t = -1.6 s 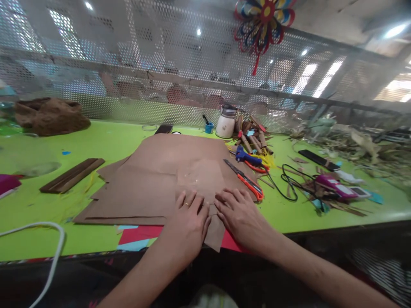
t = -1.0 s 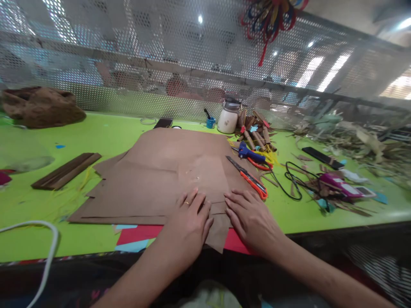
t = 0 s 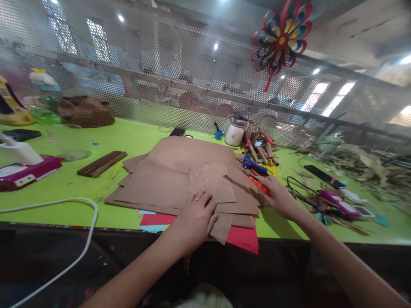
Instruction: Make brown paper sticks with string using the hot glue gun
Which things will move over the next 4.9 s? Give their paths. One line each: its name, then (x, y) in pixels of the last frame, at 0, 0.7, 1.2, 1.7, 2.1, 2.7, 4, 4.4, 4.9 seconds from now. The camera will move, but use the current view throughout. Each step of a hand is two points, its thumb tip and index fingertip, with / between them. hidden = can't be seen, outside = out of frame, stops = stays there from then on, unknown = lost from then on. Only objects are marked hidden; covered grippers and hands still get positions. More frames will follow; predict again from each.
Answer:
orange-handled scissors: (252, 181) (246, 203) (248, 203) (250, 207) (243, 206) (237, 208) (215, 206) (211, 207) (255, 199)
small brown paper sheet: (211, 182) (221, 186) (224, 185) (223, 187) (220, 187) (215, 186) (214, 185) (213, 185) (213, 189)
left hand: (217, 215)/(218, 207) (218, 209)/(218, 207) (219, 193)/(222, 193) (218, 194)/(223, 194) (218, 194)/(222, 194) (214, 193)/(223, 194) (211, 193)/(224, 196) (208, 194)/(223, 195) (208, 188)/(213, 190)
right hand: (257, 189)/(251, 177) (260, 207)/(251, 199) (262, 211)/(252, 202) (265, 215)/(255, 205) (258, 214)/(249, 205) (250, 215)/(242, 207) (225, 214)/(217, 204) (219, 215)/(212, 206) (263, 209)/(255, 198)

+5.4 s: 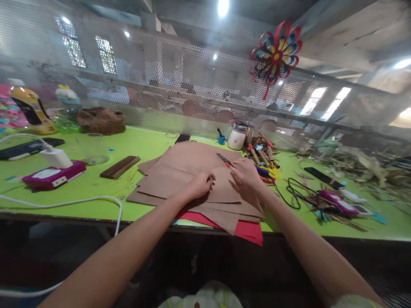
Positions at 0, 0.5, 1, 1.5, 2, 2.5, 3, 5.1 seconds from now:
stack of large brown and red paper sheets: (189, 171) (189, 171) (189, 171) (189, 171) (194, 172) (194, 173) (194, 173) (199, 175)
small brown paper sheet: (220, 184) (217, 186) (230, 187) stops
small brown paper sheet: hidden hidden (305, 196) (293, 223) (269, 241) (230, 207) hidden hidden
left hand: (212, 181)/(215, 182) (206, 174)/(209, 170) unknown
right hand: (227, 173)/(226, 170) (226, 206)/(219, 197) (298, 211)/(293, 210) (297, 242)/(289, 232) (289, 249)/(271, 233) (250, 209)/(239, 199) unknown

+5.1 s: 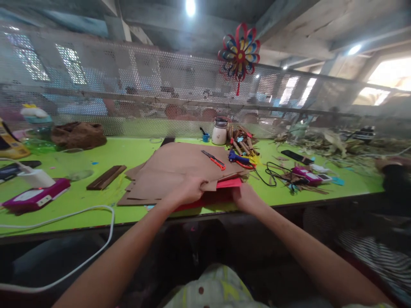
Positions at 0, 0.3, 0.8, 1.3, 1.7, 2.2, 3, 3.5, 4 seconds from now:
small brown paper sheet: hidden hidden (207, 182) (206, 184) (207, 176) (208, 174) (234, 167) (231, 171) (230, 171)
left hand: (203, 190)/(210, 190) (212, 210)/(216, 189) (198, 176)/(195, 169) (198, 173)/(194, 160) (198, 169)/(190, 155) (194, 161)/(197, 168) (213, 201)/(214, 204) (212, 196)/(211, 198) (249, 263)/(242, 264)
right hand: (232, 190)/(225, 185) (263, 195)/(253, 188) (219, 190)/(214, 179) (217, 200)/(212, 182) (224, 166)/(225, 162) (217, 172)/(217, 173) (237, 164)/(236, 162) (232, 170)/(231, 169) (230, 171)/(230, 173)

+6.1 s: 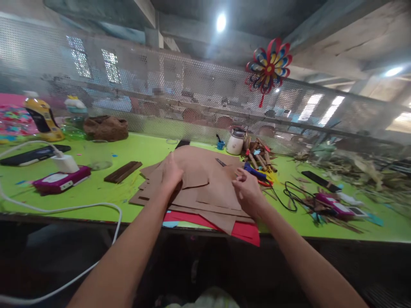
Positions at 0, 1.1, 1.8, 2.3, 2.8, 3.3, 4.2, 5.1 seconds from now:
stack of large brown and red paper sheets: (194, 190) (194, 190) (201, 177) (197, 176) (193, 175) (192, 176) (200, 182) (200, 182)
small brown paper sheet: (192, 170) (190, 174) (190, 174) (190, 174) (190, 174) (190, 174) (185, 178) (196, 168)
small brown paper sheet: (220, 187) (394, 246) (327, 253) (308, 221) (233, 215) (226, 209) hidden hidden
left hand: (181, 169)/(173, 154) (227, 231)/(230, 204) (210, 201)/(222, 192) (211, 185)/(216, 185) (210, 188)/(218, 186) (208, 197)/(219, 191) (173, 170)/(176, 168) (179, 169)/(182, 161)
right hand: (234, 180)/(234, 169) (370, 270)/(383, 258) (345, 274)/(345, 265) (309, 236)/(305, 220) (251, 224)/(239, 220) (240, 218)/(227, 205) (197, 191)/(189, 177) (210, 187)/(204, 180)

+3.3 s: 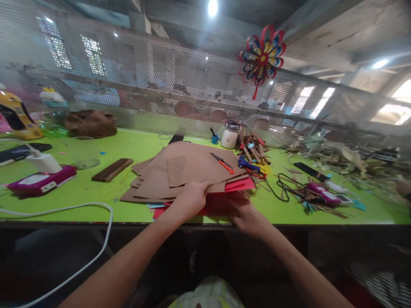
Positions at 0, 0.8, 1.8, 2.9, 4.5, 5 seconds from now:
stack of large brown and red paper sheets: (185, 172) (193, 178) stops
small brown paper sheet: (183, 169) (179, 174) (190, 164) (194, 177) (201, 181) (201, 181)
folded brown paper strip: hidden hidden hidden (119, 168) (182, 173) (181, 182)
yellow string: hidden hidden hidden hidden (209, 174) (209, 183)
left hand: (203, 193)/(214, 186) (166, 166)/(169, 164) (173, 166)/(176, 157) (116, 169)/(109, 173) (174, 177)/(181, 176) (175, 184)/(174, 183)
right hand: (235, 212)/(222, 200) (192, 188)/(183, 173) (205, 182)/(199, 175) (207, 186)/(202, 190) (231, 176)/(232, 182) unknown

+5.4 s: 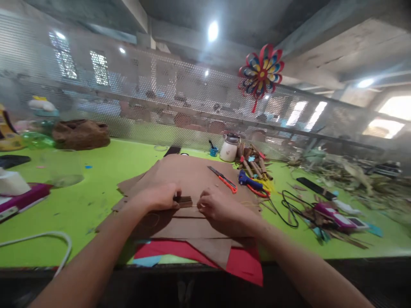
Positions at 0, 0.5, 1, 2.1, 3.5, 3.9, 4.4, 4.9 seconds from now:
blue hot glue gun: (250, 182) (250, 182) (250, 182) hidden (221, 192) (222, 192) stops
folded brown paper strip: (183, 201) (186, 195) (193, 202) stops
yellow string: (195, 205) (201, 201) (209, 206) (225, 208) (217, 209) stops
left hand: (177, 206)/(177, 201) (181, 197)/(180, 198) (191, 203)/(190, 201) (190, 208)/(194, 205) stops
right hand: (201, 213)/(202, 215) (205, 221)/(205, 215) (220, 217)/(218, 219) unknown

